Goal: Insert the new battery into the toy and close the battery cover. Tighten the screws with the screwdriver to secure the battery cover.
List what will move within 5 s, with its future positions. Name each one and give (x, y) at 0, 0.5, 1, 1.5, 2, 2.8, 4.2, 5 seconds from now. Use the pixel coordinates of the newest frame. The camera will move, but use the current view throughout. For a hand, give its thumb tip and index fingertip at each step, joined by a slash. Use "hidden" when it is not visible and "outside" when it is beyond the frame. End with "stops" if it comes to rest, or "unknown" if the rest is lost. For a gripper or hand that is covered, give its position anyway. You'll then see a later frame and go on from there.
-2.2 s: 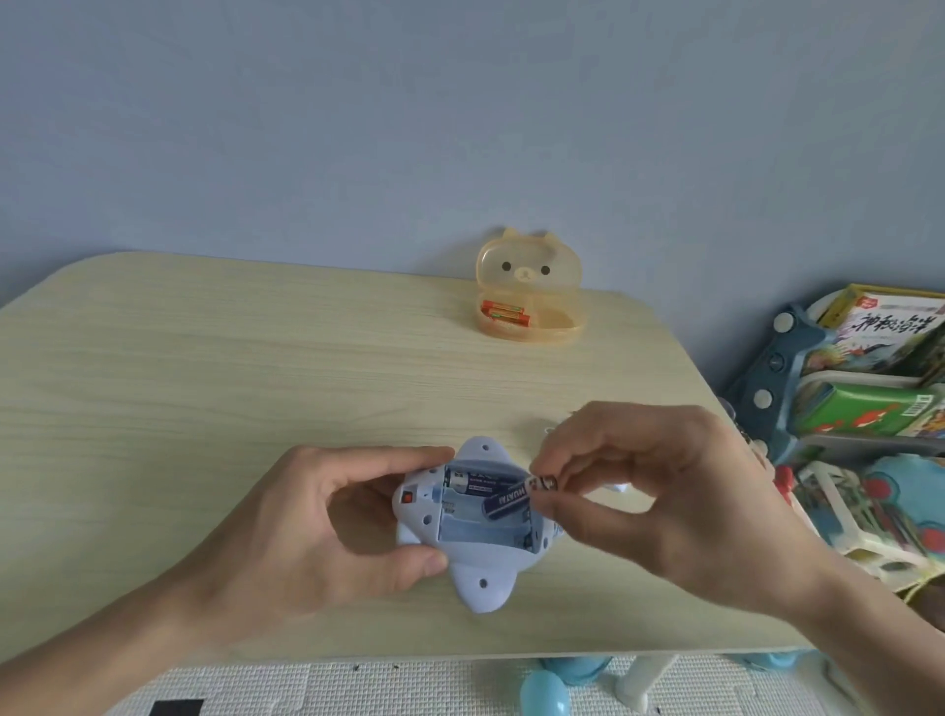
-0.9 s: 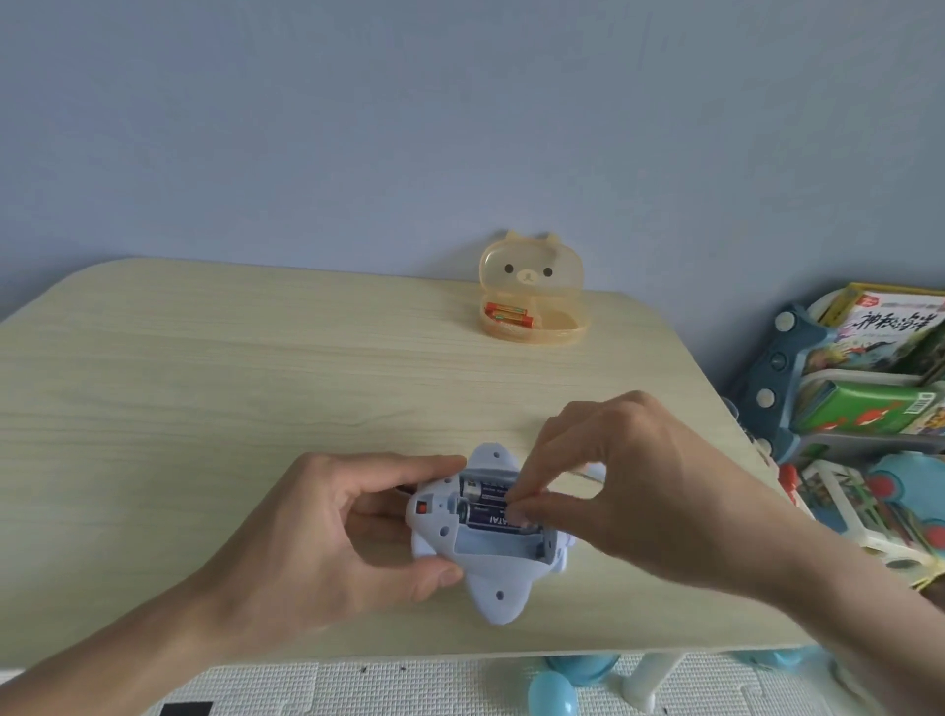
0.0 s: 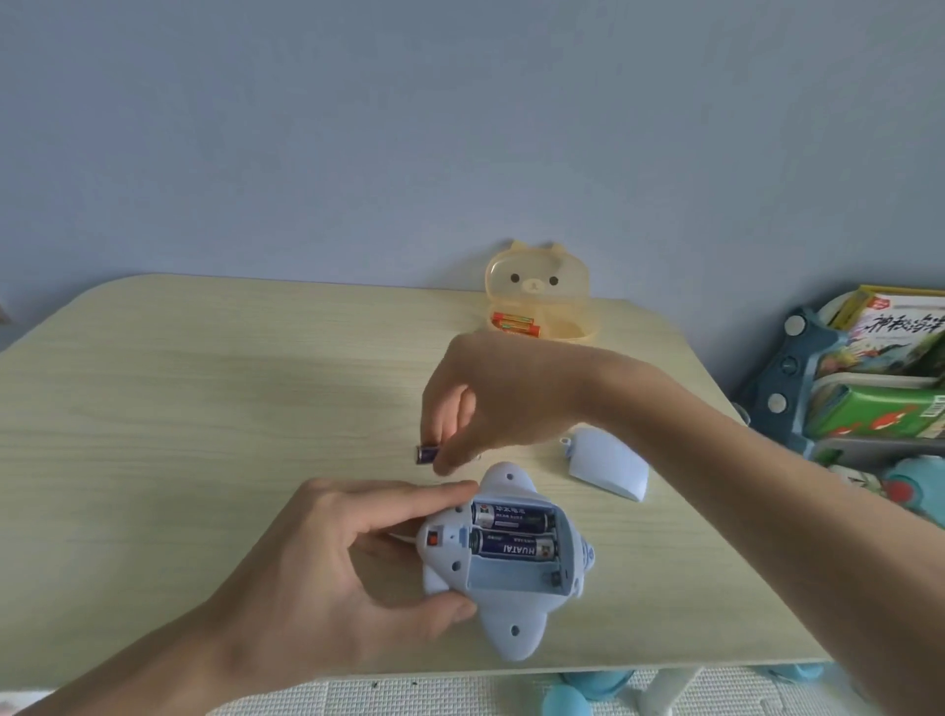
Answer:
light blue plastic toy: (506, 555) (503, 492) (499, 495) stops
dark blue AA battery: (514, 545) (511, 484) (507, 486) (500, 486) (499, 484) (497, 482) (507, 478) hidden
dark blue AA battery: (439, 453) (531, 428) (536, 459) (530, 483) (513, 492) (496, 504) (502, 494) hidden
light blue battery cover: (607, 462) (607, 462) (607, 462) (607, 462) (607, 462) hidden (537, 421) (516, 466)
left hand: (467, 595)/(475, 474) (469, 536)/(478, 436) (470, 541)/(477, 441) (468, 537)/(477, 437) (466, 540)/(475, 440) (463, 535)/(469, 434) (468, 526)/(473, 431) (462, 527)/(476, 430)
right hand: (433, 464)/(428, 451) (545, 446)/(531, 430) (540, 465)/(510, 452) (532, 496)/(515, 452) (503, 499)/(490, 488) (531, 493)/(509, 488) (559, 464)/(538, 376) (526, 499)/(518, 430)

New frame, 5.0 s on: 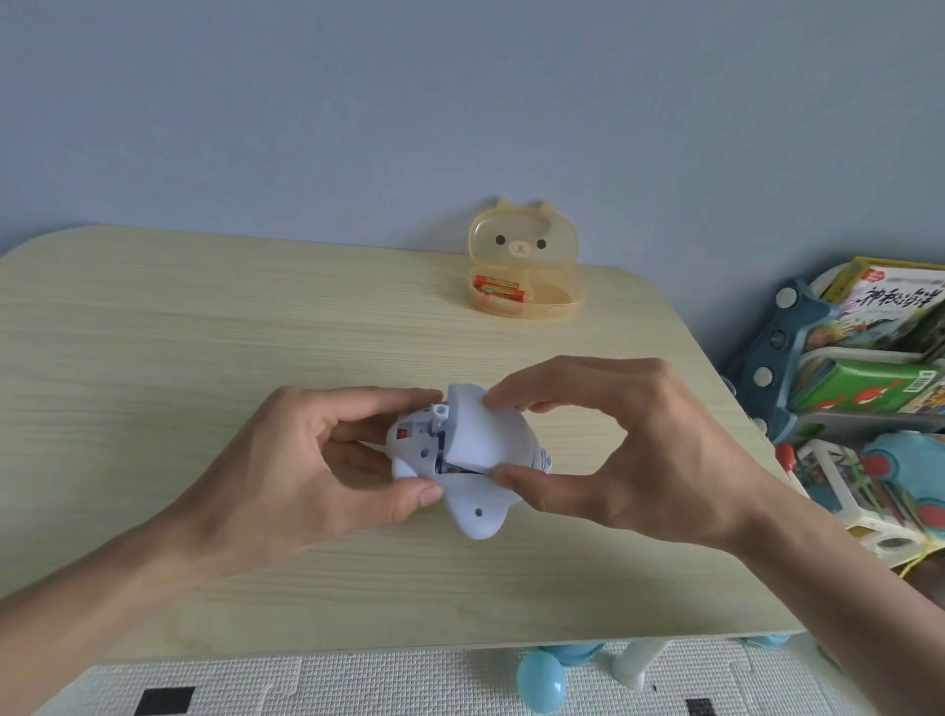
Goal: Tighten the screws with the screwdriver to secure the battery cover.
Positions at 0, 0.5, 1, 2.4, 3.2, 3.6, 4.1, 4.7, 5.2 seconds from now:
small black screwdriver: hidden hidden hidden (624, 411) (510, 376) (501, 380) (495, 390) (498, 381) (488, 384)
left hand: (433, 499)/(449, 396) (441, 503)/(448, 396) (421, 411)/(441, 421) (437, 492)/(451, 384) (430, 494)/(429, 395) (432, 489)/(428, 396) (443, 491)/(437, 378) (438, 485)/(445, 389) (431, 484)/(440, 394)
right hand: (502, 470)/(495, 397) (502, 470)/(495, 412) (498, 484)/(487, 420) (654, 415)/(646, 409) (551, 353)/(538, 340) (552, 355)/(531, 345) (511, 339)/(549, 383) (538, 340)/(523, 361) (472, 346)/(510, 356)

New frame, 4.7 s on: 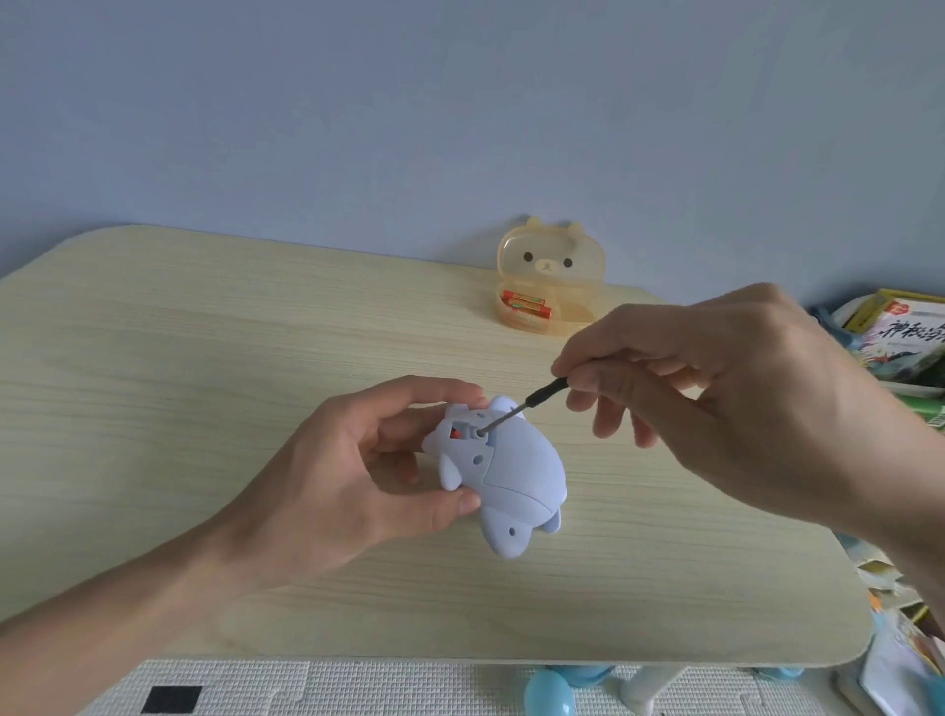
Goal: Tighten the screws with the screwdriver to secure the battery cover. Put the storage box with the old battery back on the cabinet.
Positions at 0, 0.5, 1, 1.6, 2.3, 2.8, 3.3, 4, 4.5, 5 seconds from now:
light blue plastic toy: (499, 471) (499, 469) (500, 470) (430, 373) (386, 300) stops
light blue battery cover: (524, 462) (524, 461) (525, 461) (446, 361) (397, 289) (405, 281) stops
small black screwdriver: (537, 397) (531, 400) (541, 403) (638, 445) (622, 465) stops
translucent orange bear storage box: (549, 292) (549, 292) (549, 292) (549, 292) (549, 292) (549, 292) (543, 298) (561, 380) (570, 380) (570, 384)
left hand: (471, 497)/(481, 402) (464, 495)/(475, 407) (464, 498)/(476, 409) (406, 398)/(407, 330) (355, 326)/(358, 271) (398, 278)/(378, 208) (525, 335)/(525, 260) (516, 413)/(525, 291) (534, 368)/(536, 342) (523, 397)/(534, 361)
right hand: (582, 360)/(566, 380) (522, 363)/(555, 374) (579, 368)/(579, 400) (686, 437)/(667, 448) (654, 479)/(643, 460) (630, 372)/(629, 345) (595, 336)/(621, 272) (630, 423)/(630, 337) (633, 390)/(617, 352) (625, 415)/(612, 375)

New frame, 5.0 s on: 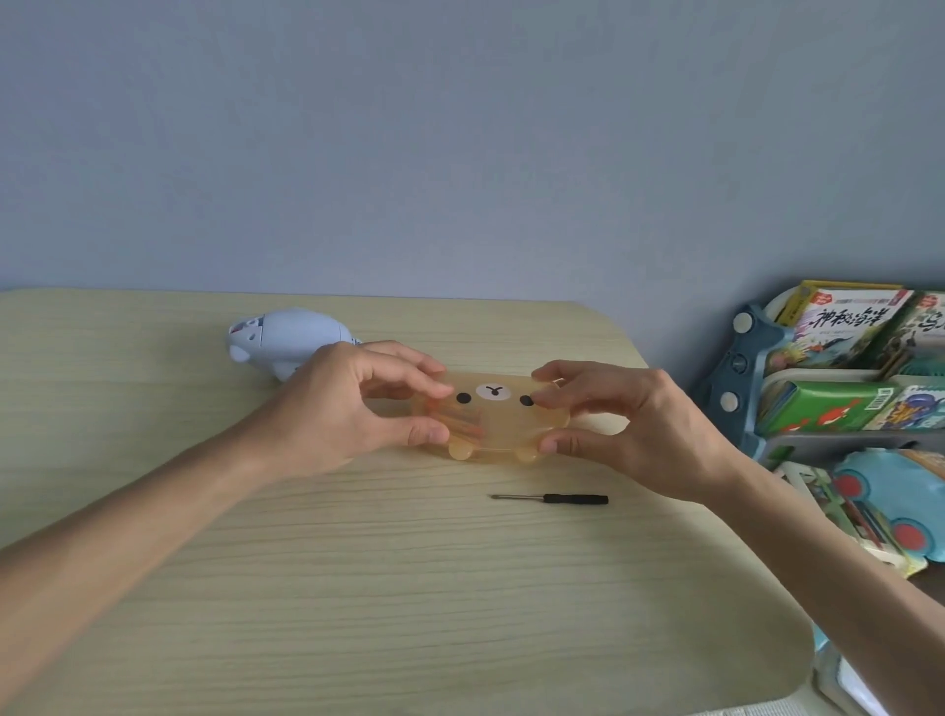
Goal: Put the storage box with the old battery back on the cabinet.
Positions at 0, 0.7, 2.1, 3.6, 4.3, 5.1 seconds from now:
left hand: (441, 438)/(453, 396) (491, 456)/(491, 373) unknown
right hand: (549, 446)/(536, 403) (562, 513)/(554, 494) unknown

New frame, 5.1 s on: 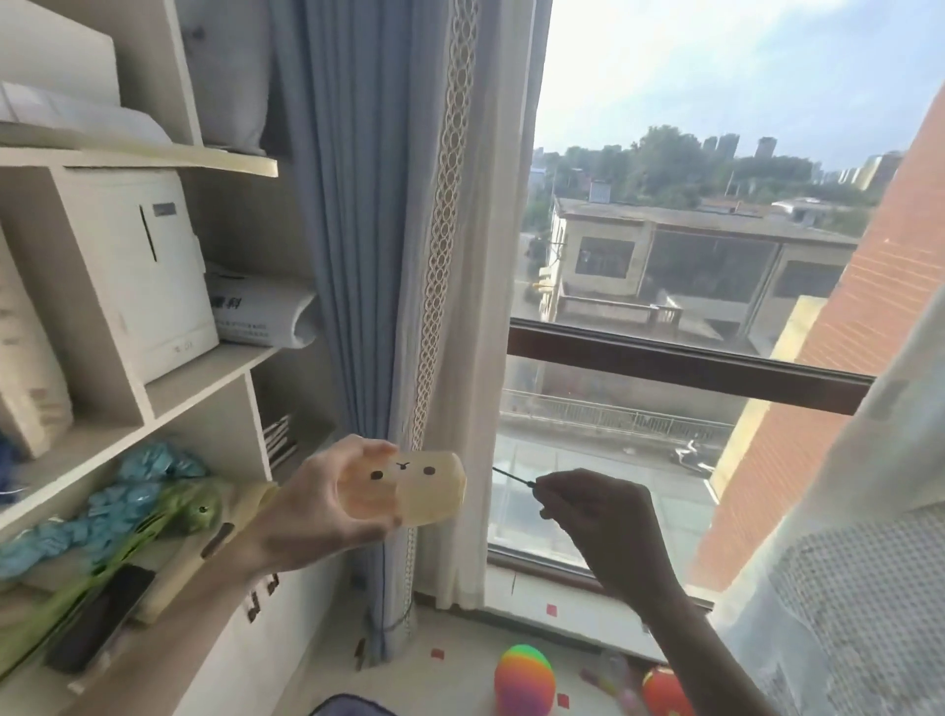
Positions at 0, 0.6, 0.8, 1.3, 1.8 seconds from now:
small black screwdriver: (532, 484) (432, 330) (367, 316) (249, 312) (224, 352)
translucent orange bear storage box: (403, 489) (363, 358) (305, 352) (202, 360) (187, 375)
left hand: (396, 522)/(396, 448) (367, 373)/(356, 338) (314, 367)/(291, 335) (217, 375)/(169, 353) (187, 387)/(169, 380)
right hand: (543, 494)/(534, 494) (439, 337)/(436, 331) (374, 319)/(370, 317) (250, 303)/(247, 311) (234, 333)/(227, 342)

